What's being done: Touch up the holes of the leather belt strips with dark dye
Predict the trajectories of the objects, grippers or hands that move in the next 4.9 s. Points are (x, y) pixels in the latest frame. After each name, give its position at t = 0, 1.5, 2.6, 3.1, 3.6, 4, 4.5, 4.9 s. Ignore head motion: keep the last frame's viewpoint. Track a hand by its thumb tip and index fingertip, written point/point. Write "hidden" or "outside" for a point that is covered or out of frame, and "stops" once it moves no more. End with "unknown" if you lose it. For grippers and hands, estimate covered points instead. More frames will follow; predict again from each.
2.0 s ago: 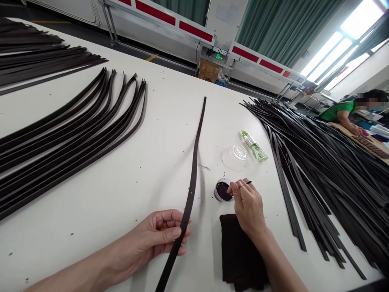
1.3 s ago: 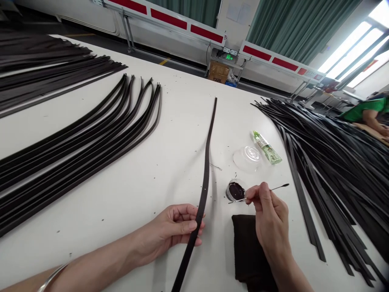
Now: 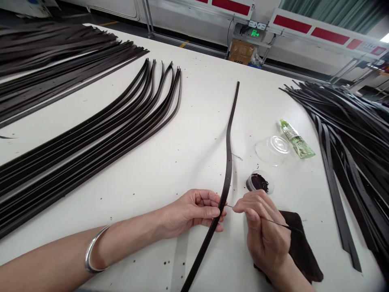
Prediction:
dark leather belt strip: (228, 178) (226, 177) (231, 168) (230, 168) (228, 170) (226, 175) stops
thin metal dye applicator: (265, 217) (298, 221) (286, 179) (279, 178) (292, 184) (271, 217) (268, 216) (265, 220)
right hand: (250, 212)/(237, 218) (271, 209)/(255, 204) (279, 175)/(269, 185) (270, 176)/(263, 185) (294, 180)/(273, 189) (261, 212)/(245, 219) (253, 211)/(241, 218) (250, 213)/(237, 219)

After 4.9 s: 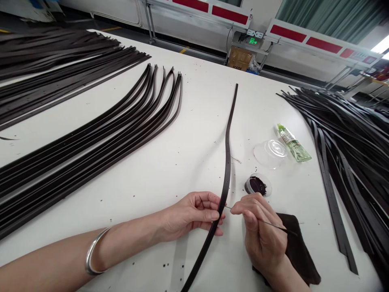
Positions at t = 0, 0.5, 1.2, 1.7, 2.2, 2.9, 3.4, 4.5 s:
dark leather belt strip: (227, 177) (227, 177) (228, 177) (226, 174) (233, 168) (229, 169) (229, 168) (228, 173)
thin metal dye applicator: (263, 221) (261, 224) (260, 225) (264, 207) (266, 188) (278, 181) (290, 183) (263, 218)
right hand: (248, 214)/(236, 219) (247, 215)/(236, 221) (246, 214)/(234, 219) (253, 198)/(250, 197) (252, 177)/(252, 169) (269, 179)/(262, 188) (283, 178)/(270, 187) (249, 212)/(238, 217)

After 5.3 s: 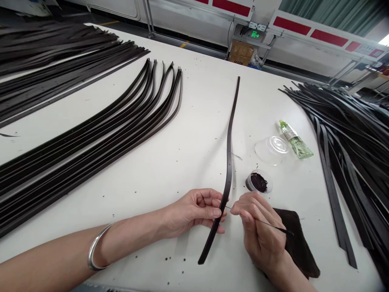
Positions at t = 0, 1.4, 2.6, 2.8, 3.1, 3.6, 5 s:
dark leather belt strip: (229, 169) (229, 168) (218, 174) (203, 174) (197, 174) (185, 186) (191, 169)
thin metal dye applicator: (260, 221) (262, 222) (224, 128) (220, 116) (219, 123) (206, 134) (198, 121)
right hand: (246, 211)/(236, 218) (249, 213)/(236, 218) (217, 111)/(225, 108) (210, 126)/(215, 124) (205, 120)/(206, 120) (195, 127)/(197, 128) (183, 118)/(189, 117)

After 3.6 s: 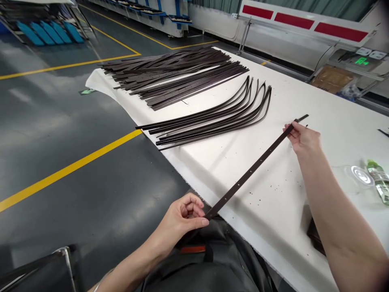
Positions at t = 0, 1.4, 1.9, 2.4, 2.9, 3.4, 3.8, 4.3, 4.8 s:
dark leather belt strip: (261, 160) (249, 160) (246, 159) (223, 144) (222, 136) (217, 135) stops
thin metal dye applicator: (299, 131) (285, 123) (277, 118) (269, 116) (273, 115) (364, 202) outside outside outside
right hand: (292, 124)/(295, 125) (275, 118)/(277, 119) (269, 118)/(272, 118) (262, 115)/(266, 115) (266, 113)/(268, 114) (364, 189)/(367, 185) outside outside outside

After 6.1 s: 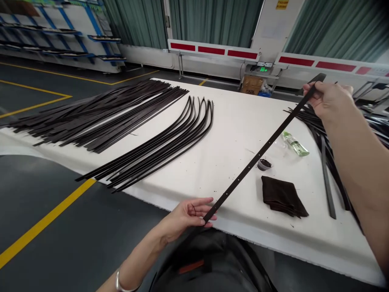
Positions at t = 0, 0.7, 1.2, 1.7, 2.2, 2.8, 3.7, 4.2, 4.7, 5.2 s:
dark leather belt strip: (263, 151) (232, 155) (232, 152) (241, 151) (249, 146) (245, 144) stops
thin metal dye applicator: hidden (272, 98) (266, 101) (291, 138) (279, 153) (272, 156) (268, 158) (264, 160) stops
left hand: (208, 224)/(215, 201) (184, 236)/(193, 216) (224, 155)/(228, 156) (236, 156)/(239, 159) (241, 161)/(243, 160) (240, 159)/(243, 160) (243, 162)/(247, 160) stops

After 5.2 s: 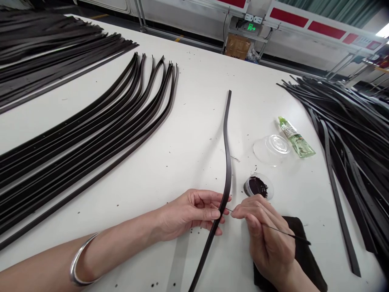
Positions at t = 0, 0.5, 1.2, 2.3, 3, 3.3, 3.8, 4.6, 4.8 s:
thin metal dye applicator: (269, 226) (268, 227) (302, 226) (281, 183) (305, 186) (285, 195) (272, 224) (267, 229) (266, 232)
left hand: (224, 215)/(233, 200) (223, 215)/(234, 201) (220, 212)/(227, 198) (219, 209)/(226, 204) (220, 210)/(226, 202) (221, 214)/(225, 204) (220, 216)/(226, 206) (220, 216)/(227, 207) (220, 217)/(228, 205)
right hand: (251, 217)/(235, 220) (249, 217)/(236, 219) (269, 207)/(256, 200) (273, 180)/(265, 190) (304, 180)/(281, 190) (283, 193)/(262, 203) (255, 217)/(240, 222) (250, 217)/(236, 223) (249, 220)/(236, 226)

